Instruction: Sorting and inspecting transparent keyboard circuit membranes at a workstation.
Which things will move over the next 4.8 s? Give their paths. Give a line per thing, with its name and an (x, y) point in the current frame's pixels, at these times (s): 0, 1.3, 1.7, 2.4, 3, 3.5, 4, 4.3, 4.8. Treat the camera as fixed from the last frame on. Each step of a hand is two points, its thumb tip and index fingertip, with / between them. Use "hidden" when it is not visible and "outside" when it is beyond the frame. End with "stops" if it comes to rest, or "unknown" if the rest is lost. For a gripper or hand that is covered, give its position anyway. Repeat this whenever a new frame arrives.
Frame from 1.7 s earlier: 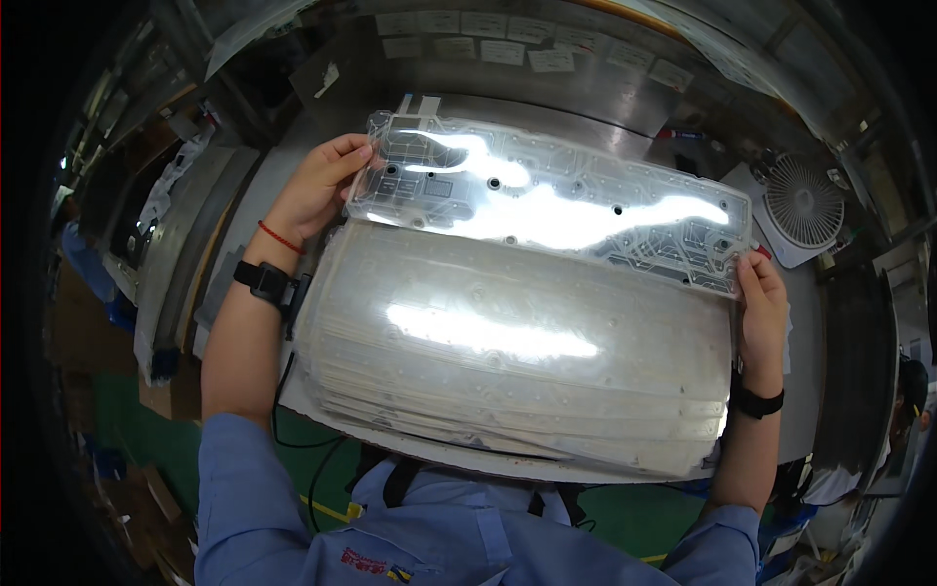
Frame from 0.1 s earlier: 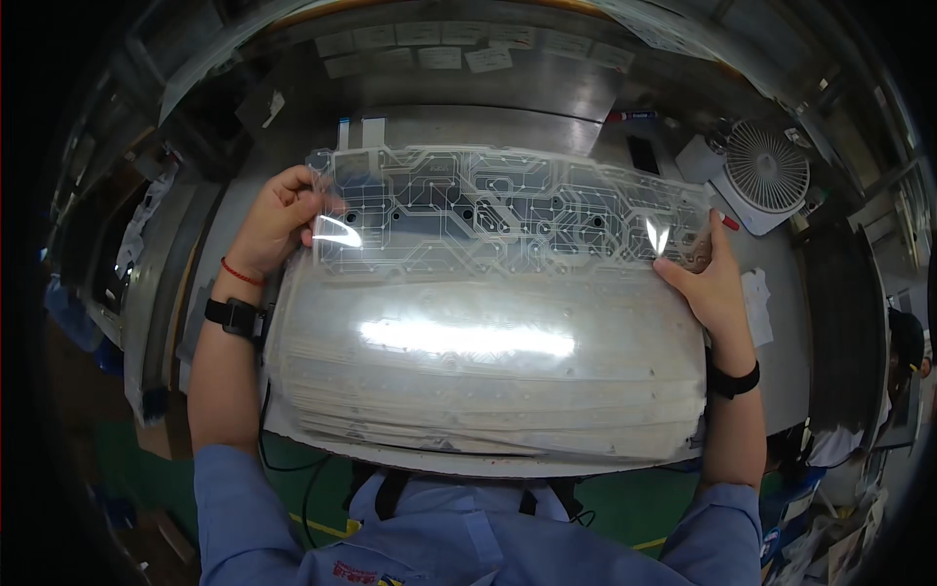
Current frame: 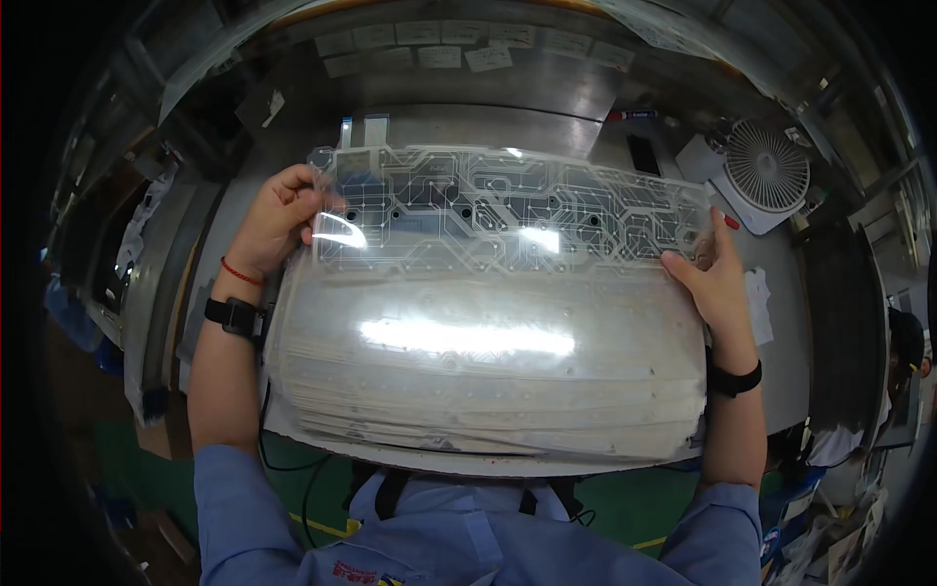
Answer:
transparent keyboard circuit membrane: (512, 209) (494, 198) (481, 310) (499, 198) (508, 224) (507, 208) (483, 144) stops
left hand: (319, 191)/(325, 185) (296, 169)/(311, 158) (302, 179)/(312, 170) (296, 158)/(311, 156) (293, 151)/(313, 147) (324, 174)/(336, 170) (301, 157)/(321, 151) (305, 165)/(326, 159) (310, 166)/(333, 164)

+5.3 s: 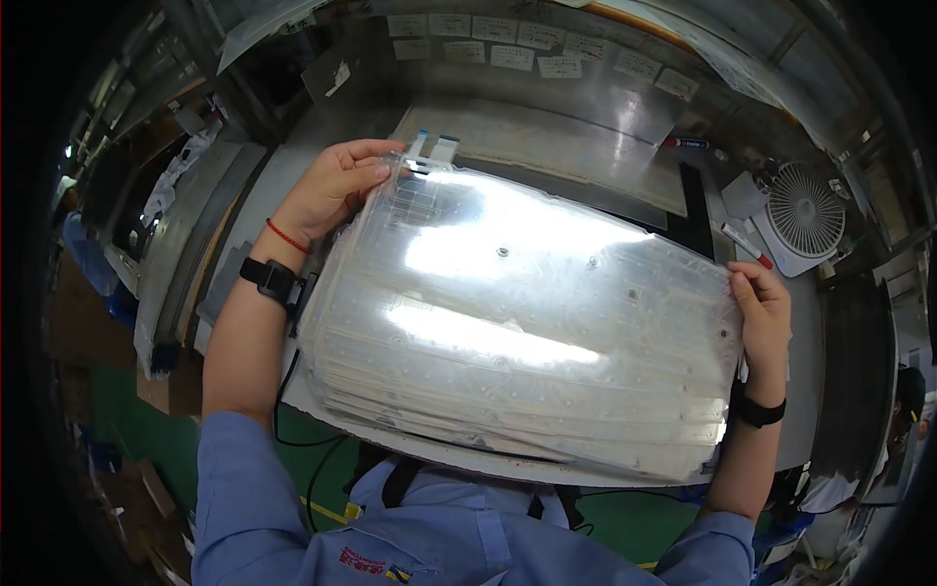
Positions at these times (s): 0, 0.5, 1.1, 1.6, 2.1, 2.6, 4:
transparent keyboard circuit membrane: (556, 264) (562, 237) (565, 199) (563, 218) (562, 193) (550, 152) hidden
transparent keyboard circuit membrane: hidden hidden hidden hidden (542, 298) (543, 298) (559, 213)
left hand: (386, 170)/(403, 150) (386, 159)/(402, 152) (374, 146)/(386, 144) (373, 143)/(389, 132) (366, 142)/(384, 139) stops
right hand: (736, 276)/(730, 267) (742, 272)/(734, 267) (757, 267)/(744, 266) (750, 271)/(753, 244) (752, 270)/(750, 243) (714, 296)/(706, 284) (754, 265)/(741, 264)

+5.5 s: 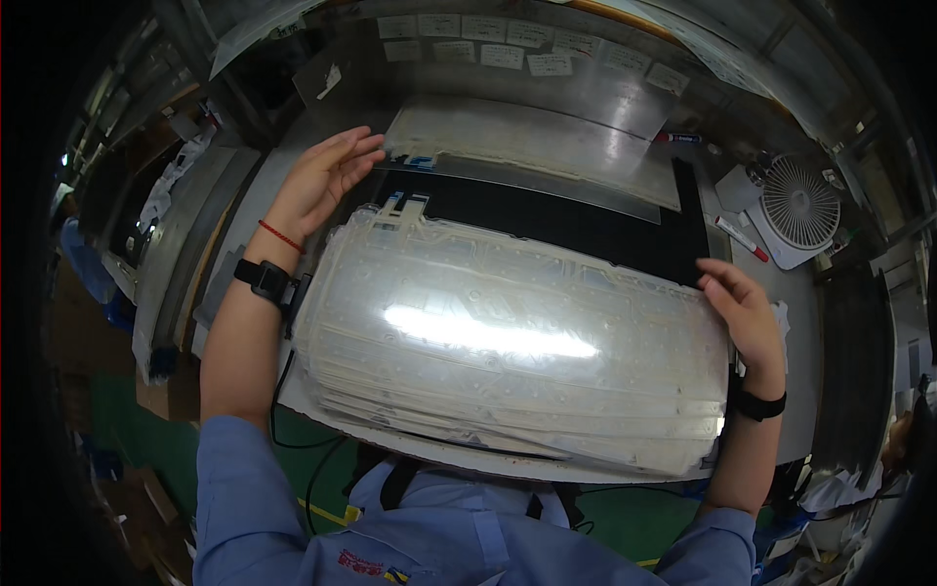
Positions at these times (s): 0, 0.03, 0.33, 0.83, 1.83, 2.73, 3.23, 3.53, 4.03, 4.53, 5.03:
transparent keyboard circuit membrane: (539, 293) (539, 293) (541, 291) (543, 290) (549, 243) (559, 226) (560, 214) (541, 150) stops
transparent keyboard circuit membrane: hidden hidden hidden hidden hidden hidden hidden (541, 278) (543, 269) (544, 256) (553, 223)
left hand: (352, 134)/(371, 129) (351, 135)/(370, 130) (362, 143)/(382, 142) (365, 145)/(389, 146) (369, 152)/(387, 153) (347, 128)/(370, 130) (374, 153)/(388, 147) (353, 138)/(369, 131) (384, 176)/(398, 164) (378, 157)/(390, 141) (374, 154)/(385, 158)
right hand: (715, 278)/(708, 261) (709, 284)/(702, 269) (710, 287)/(705, 279) (717, 289)/(715, 267) (727, 271)/(722, 263) (763, 255)/(750, 250) (746, 261)/(752, 231) (735, 260)/(734, 236) (711, 286)/(707, 273) (716, 280)/(712, 259) (744, 259)/(736, 247)

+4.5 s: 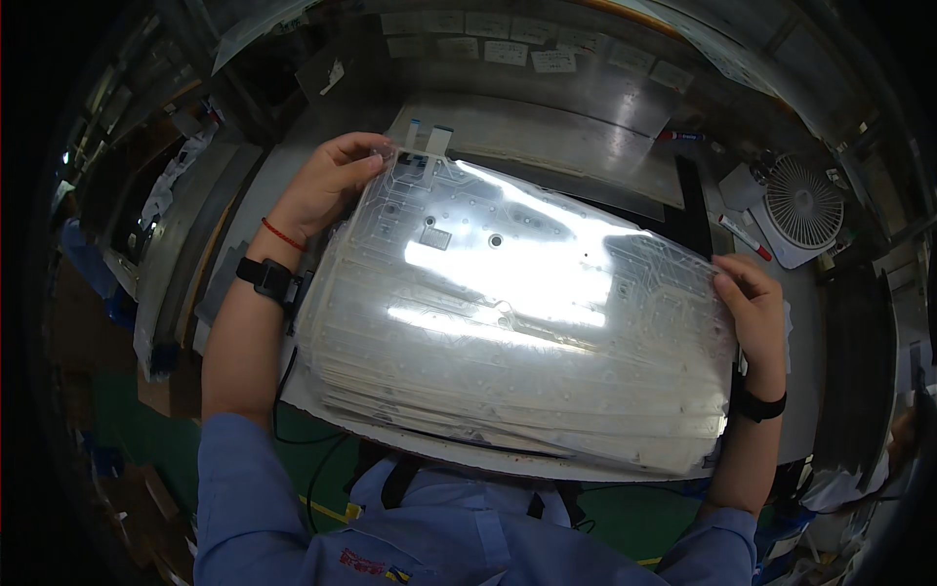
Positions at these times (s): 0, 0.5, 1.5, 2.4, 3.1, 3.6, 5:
transparent keyboard circuit membrane: (548, 253) (557, 221) (550, 225) (556, 191) (544, 144) hidden hidden
transparent keyboard circuit membrane: hidden hidden hidden (543, 284) (555, 257) (558, 203) (542, 143)
left hand: (381, 154)/(393, 138) (377, 151)/(388, 155) (348, 129)/(369, 139) (363, 137)/(378, 132) (365, 139)/(391, 142) (373, 146)/(386, 147) (358, 135)/(374, 129)
right hand: (719, 280)/(716, 259) (747, 259)/(739, 247) (750, 260)/(744, 249) (743, 264)/(746, 230) (729, 270)/(726, 264) (750, 255)/(736, 254) (731, 263)/(727, 245)

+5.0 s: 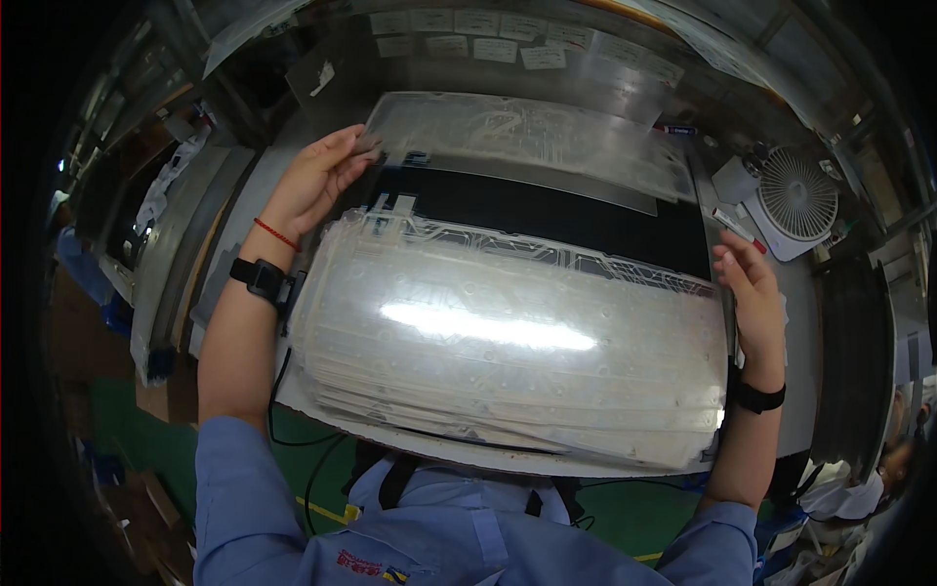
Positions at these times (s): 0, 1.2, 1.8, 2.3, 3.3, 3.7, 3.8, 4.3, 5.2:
transparent keyboard circuit membrane: (533, 293) (547, 199) (552, 227) (555, 208) (537, 139) (537, 139) (537, 139) (537, 139) hidden
transparent keyboard circuit membrane: hidden hidden hidden hidden (535, 310) (542, 266) (542, 264) (543, 244) (558, 162)
left hand: (348, 134)/(365, 128) (365, 142)/(376, 149) (343, 130)/(358, 137) (366, 150)/(384, 147) (357, 139)/(379, 139) (372, 165)/(390, 149) (375, 166)/(390, 147) (372, 157)/(388, 145) (344, 140)/(359, 131)
right hand: (725, 255)/(721, 237) (742, 247)/(728, 245) (784, 250)/(756, 253) (742, 253)/(746, 227) (695, 302)/(700, 293) (710, 275)/(709, 269) (710, 275)/(707, 266) (716, 268)/(713, 259) (758, 245)/(741, 246)

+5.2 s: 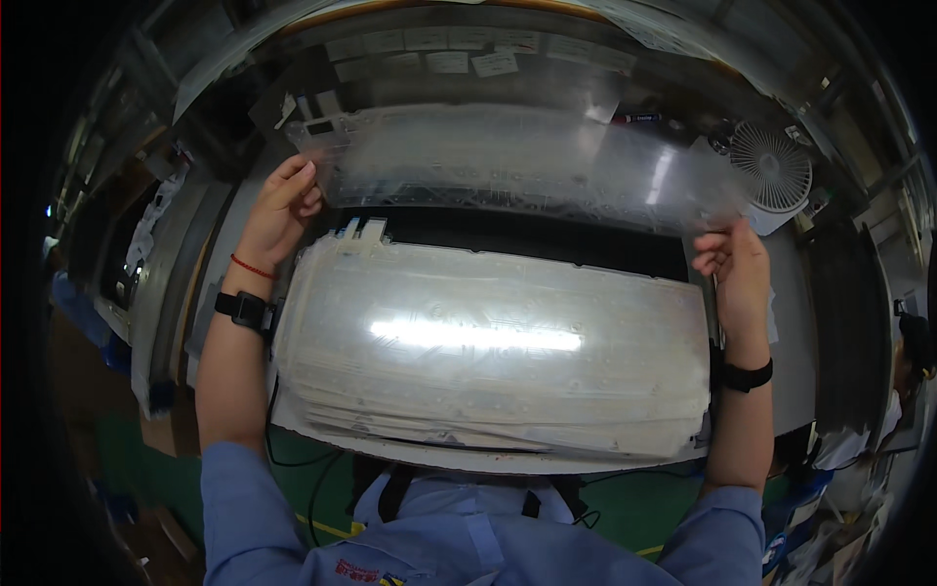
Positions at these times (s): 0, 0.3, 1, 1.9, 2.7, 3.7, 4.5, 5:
transparent keyboard circuit membrane: (515, 166) (512, 214) (488, 146) (491, 147) (491, 147) hidden hidden hidden
transparent keyboard circuit membrane: hidden hidden (502, 304) (516, 272) (509, 231) (512, 203) (494, 149) (494, 149)
left hand: (309, 169)/(323, 159) (317, 176)/(333, 162) (316, 162)/(332, 152) (338, 190)/(356, 175) (338, 187)/(353, 182) (316, 162)/(334, 151) (315, 157)/(330, 149) (324, 167)/(350, 171)
right hand: (727, 223)/(710, 226) (709, 229)/(706, 209) (687, 249)/(682, 227) (695, 248)/(693, 248) (697, 240)/(692, 235) (721, 225)/(711, 215) (675, 263)/(668, 257) (688, 253)/(685, 254)

